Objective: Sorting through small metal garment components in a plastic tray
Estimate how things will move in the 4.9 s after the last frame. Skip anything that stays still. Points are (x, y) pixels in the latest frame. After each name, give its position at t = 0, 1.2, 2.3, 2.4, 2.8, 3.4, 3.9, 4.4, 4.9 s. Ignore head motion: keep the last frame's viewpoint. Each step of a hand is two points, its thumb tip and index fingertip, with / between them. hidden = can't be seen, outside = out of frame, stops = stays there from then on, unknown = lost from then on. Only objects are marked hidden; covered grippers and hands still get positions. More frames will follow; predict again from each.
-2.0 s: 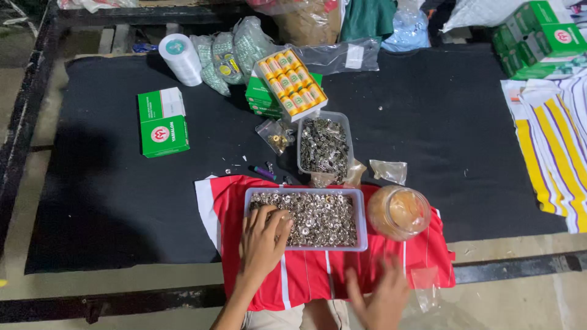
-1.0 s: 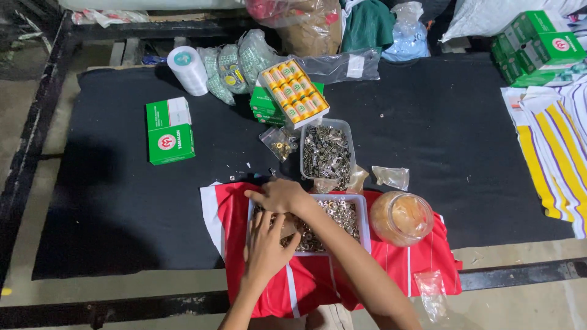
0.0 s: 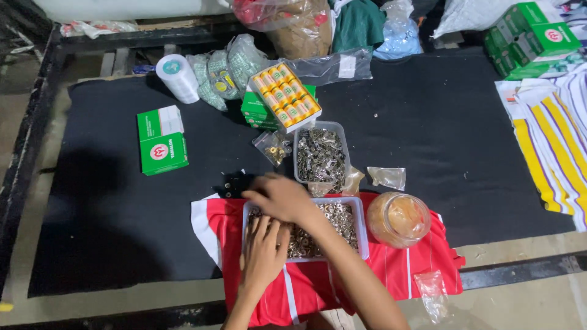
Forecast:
small clear plastic bag: (287, 232) (287, 232) (287, 232) (287, 232) (287, 232) (277, 224) (291, 228) stops
left hand: (286, 231)/(280, 226) (319, 196)/(304, 203) (294, 238)/(286, 227) (266, 272)/(262, 280) (299, 305)/(287, 279) (284, 221)/(282, 216) (307, 235)/(298, 211) (304, 235)/(300, 215) (304, 231)/(292, 209)
right hand: (244, 194)/(251, 191) (326, 219)/(339, 206) (345, 255)/(351, 239) (370, 272)/(381, 264) (345, 286)/(350, 275) (314, 232)/(317, 222) (322, 227)/(322, 217) (321, 225)/(321, 218) (319, 221)/(315, 214)

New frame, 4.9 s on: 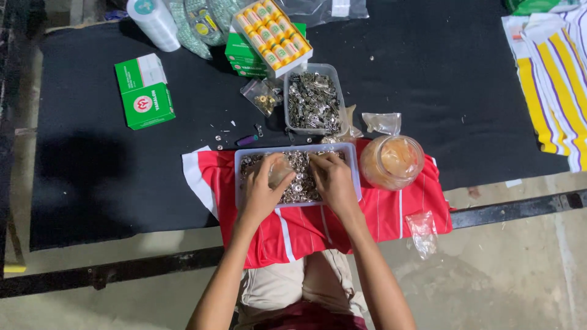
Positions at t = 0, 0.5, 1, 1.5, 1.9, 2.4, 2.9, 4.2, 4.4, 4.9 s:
left hand: (295, 174)/(283, 153) (299, 180)/(287, 156) (300, 186)/(292, 160) (300, 189)/(292, 161) (301, 189)/(293, 162) (300, 179)/(291, 155) (287, 174)/(281, 160) (298, 187)/(286, 159) (299, 192)/(289, 164) (300, 192)/(293, 166)
right hand: (311, 166)/(306, 159) (309, 169)/(307, 162) (315, 166)/(310, 165) (298, 174)/(296, 171) (303, 174)/(296, 166) (306, 172)/(300, 163) (296, 183)/(297, 175) (310, 172)/(309, 169) (307, 174)/(307, 170) (307, 178)/(303, 174)

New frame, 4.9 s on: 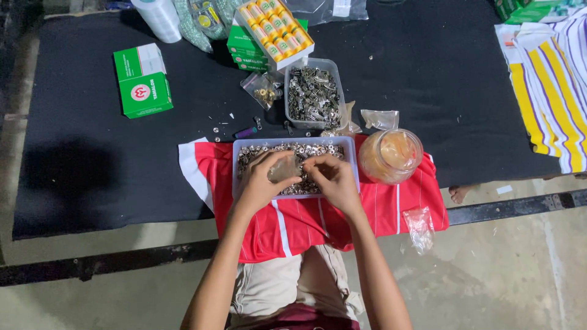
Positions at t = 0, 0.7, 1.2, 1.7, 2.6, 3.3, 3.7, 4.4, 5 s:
small clear plastic bag: (284, 168) (271, 158) (283, 168) (284, 167) (281, 164) (274, 158) (283, 167) (278, 163) (284, 167)
left hand: (300, 180)/(294, 153) (279, 155)/(279, 142) (302, 180)/(290, 150) (301, 180)/(292, 152) (297, 173)/(288, 148) (280, 156)/(280, 144) (295, 175)/(293, 152) (289, 165)/(283, 150) (300, 177)/(291, 150)
right hand: (307, 168)/(303, 163) (305, 173)/(308, 163) (310, 163)/(311, 159) (312, 160)/(314, 156) (311, 155)/(310, 152) (298, 184)/(299, 176) (310, 164)/(310, 160) stops

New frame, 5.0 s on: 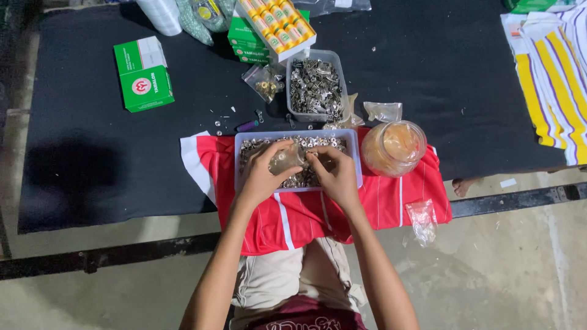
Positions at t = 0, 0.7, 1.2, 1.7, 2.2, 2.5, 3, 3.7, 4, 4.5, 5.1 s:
left hand: (302, 170)/(293, 142) (301, 173)/(297, 147) (290, 159)/(288, 140) (292, 157)/(284, 139) (297, 165)/(296, 143) (293, 165)/(291, 137) (292, 169)/(292, 137) (292, 169)/(292, 138) (292, 170)/(293, 143) (298, 172)/(295, 149) (298, 178)/(300, 153)
right hand: (308, 156)/(309, 152) (306, 163)/(304, 151) (315, 154)/(310, 141) (298, 174)/(303, 142) (299, 163)/(299, 149) (303, 167)/(298, 151) (301, 163)/(300, 153) (301, 165)/(297, 152) (299, 170)/(295, 159) (306, 158)/(306, 154) (296, 169)/(299, 161)

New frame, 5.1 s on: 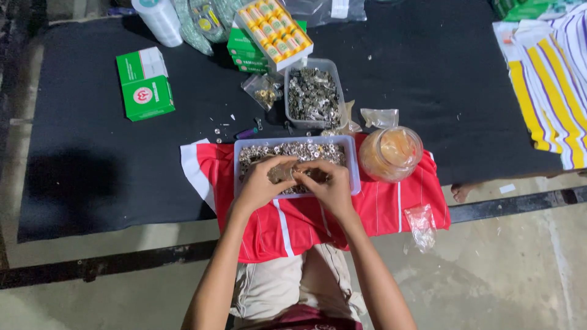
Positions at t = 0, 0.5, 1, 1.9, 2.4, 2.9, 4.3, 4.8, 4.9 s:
small clear plastic bag: (283, 171) (282, 174) (282, 167) (272, 152) (273, 159) (279, 160) (277, 171) stops
left hand: (296, 184)/(298, 159) (293, 185)/(299, 159) (296, 175)/(294, 154) (275, 154)/(277, 141) (290, 163)/(278, 145) (282, 167)/(290, 146) (291, 172)/(291, 160) stops
right hand: (294, 175)/(297, 167) (293, 173)/(289, 170) (302, 161)/(297, 166) (303, 164)/(301, 159) (309, 164)/(307, 154) (303, 168)/(304, 163) stops

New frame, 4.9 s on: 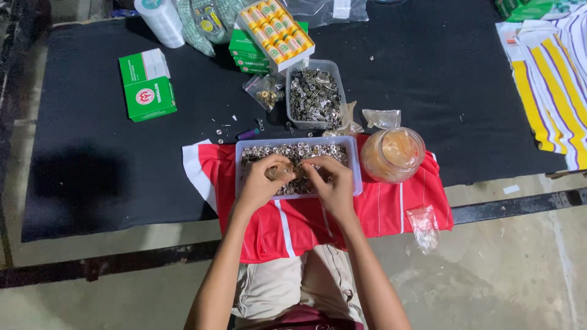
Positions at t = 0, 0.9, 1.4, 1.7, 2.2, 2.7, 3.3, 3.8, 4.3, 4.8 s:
small clear plastic bag: (281, 171) (279, 169) (255, 158) (265, 152) (273, 152) (266, 150) (268, 150) (278, 154) (284, 154) (277, 156)
left hand: (293, 177)/(291, 163) (288, 176)/(286, 166) (269, 155)/(256, 149) (271, 164)/(263, 139) (285, 162)/(283, 158) (278, 156)/(268, 144) (268, 152)/(272, 153) (298, 171)/(275, 144) (301, 165)/(292, 154) (292, 164)/(283, 156)
right hand: (304, 165)/(301, 162) (310, 164)/(311, 157) (311, 173)/(319, 158) (314, 165)/(319, 159) (313, 164)/(321, 157) (317, 162)/(319, 159) (322, 166)/(319, 159) (313, 168)/(314, 162) (299, 174)/(296, 167) (299, 174)/(299, 162)

